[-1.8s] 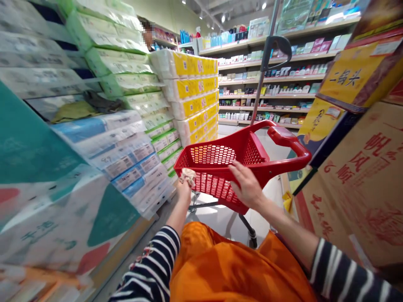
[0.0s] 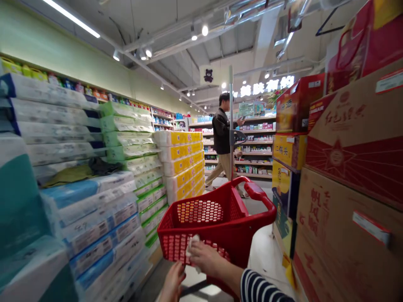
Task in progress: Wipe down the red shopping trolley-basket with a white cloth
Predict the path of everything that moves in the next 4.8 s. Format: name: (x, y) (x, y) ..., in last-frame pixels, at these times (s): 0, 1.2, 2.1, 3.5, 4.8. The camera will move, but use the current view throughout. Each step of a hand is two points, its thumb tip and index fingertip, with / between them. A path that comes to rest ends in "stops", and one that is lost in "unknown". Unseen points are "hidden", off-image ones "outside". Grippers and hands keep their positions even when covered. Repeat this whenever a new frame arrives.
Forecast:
white cloth: (193, 249) (196, 244) (241, 228) (221, 248) (189, 247)
left hand: (179, 260)/(181, 260) (192, 283)/(190, 270) (225, 264)/(219, 239) (210, 278)/(203, 252) (181, 276)/(177, 251)
right hand: (191, 266)/(186, 264) (198, 265)/(190, 260) (247, 245)/(238, 238) (225, 264)/(217, 257) (191, 264)/(184, 260)

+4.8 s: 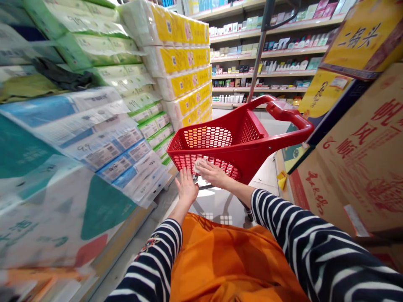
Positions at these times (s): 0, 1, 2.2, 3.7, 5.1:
white cloth: (200, 165) (189, 172) (224, 178) (202, 155) (186, 169)
left hand: (195, 184)/(189, 168) (180, 189)/(173, 175) (217, 188)/(212, 173) (202, 181)/(194, 166) (181, 184)/(173, 171)
right hand: (203, 177)/(196, 174) (189, 181)/(184, 177) (224, 187)/(218, 181) (206, 165)/(198, 159) (187, 177)/(182, 174)

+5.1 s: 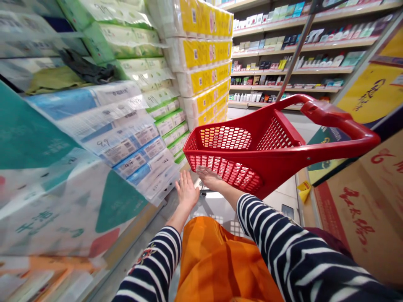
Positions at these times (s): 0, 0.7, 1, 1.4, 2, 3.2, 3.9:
white cloth: (201, 171) (232, 183) (239, 167) (267, 166) (256, 170) (206, 162) (189, 157)
left hand: (196, 187)/(187, 173) (221, 191)/(216, 173) (233, 192)/(230, 172) (249, 194)/(245, 174) (243, 192)/(240, 172) (204, 183)/(200, 165) (193, 185)/(186, 170)
right hand: (202, 180)/(196, 176) (232, 190)/(225, 185) (243, 178)/(234, 172) (272, 182)/(263, 173) (259, 184)/(251, 176) (210, 173)/(203, 168) (190, 166)/(185, 162)

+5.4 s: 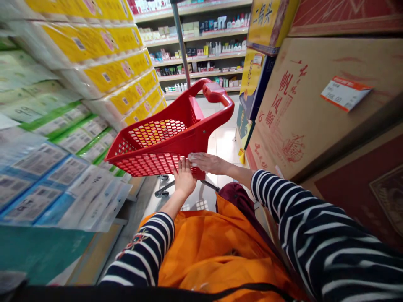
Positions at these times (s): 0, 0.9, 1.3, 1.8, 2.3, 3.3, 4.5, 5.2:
white cloth: (192, 158) (159, 147) (162, 167) (157, 171) (136, 170) (148, 156) (184, 134) (170, 142)
left hand: (193, 175)/(187, 160) (166, 178)/(155, 165) (156, 184)/(147, 170) (146, 186)/(135, 173) (134, 190)/(122, 178) (155, 182)/(144, 169) (185, 171)/(177, 155) (174, 174)/(165, 160)
right hand: (200, 167)/(192, 164) (164, 157)/(154, 153) (165, 174)/(158, 172) (159, 178)/(151, 177) (141, 179)/(135, 177) (153, 164)/(143, 161) (194, 145)/(182, 140) (177, 150)/(166, 147)

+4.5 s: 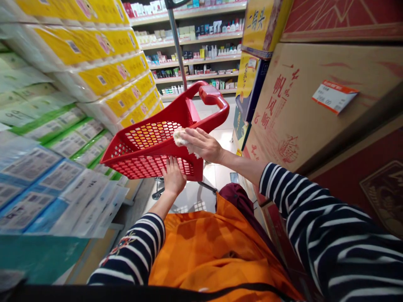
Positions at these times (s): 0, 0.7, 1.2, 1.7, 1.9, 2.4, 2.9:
white cloth: (181, 137) (167, 145) (142, 157) (145, 172) (126, 163) (108, 164) (130, 167)
left hand: (182, 173)/(174, 158) (172, 177)/(162, 162) (158, 184)/(146, 171) (144, 188)/(134, 174) (137, 183)/(124, 168) (127, 188)/(114, 175) (136, 180)/(122, 167)
right hand: (191, 148)/(179, 143) (174, 153)/(163, 150) (152, 168)/(140, 164) (150, 178)/(141, 176) (133, 170)/(123, 167) (118, 172)/(106, 170) (137, 176)/(129, 173)

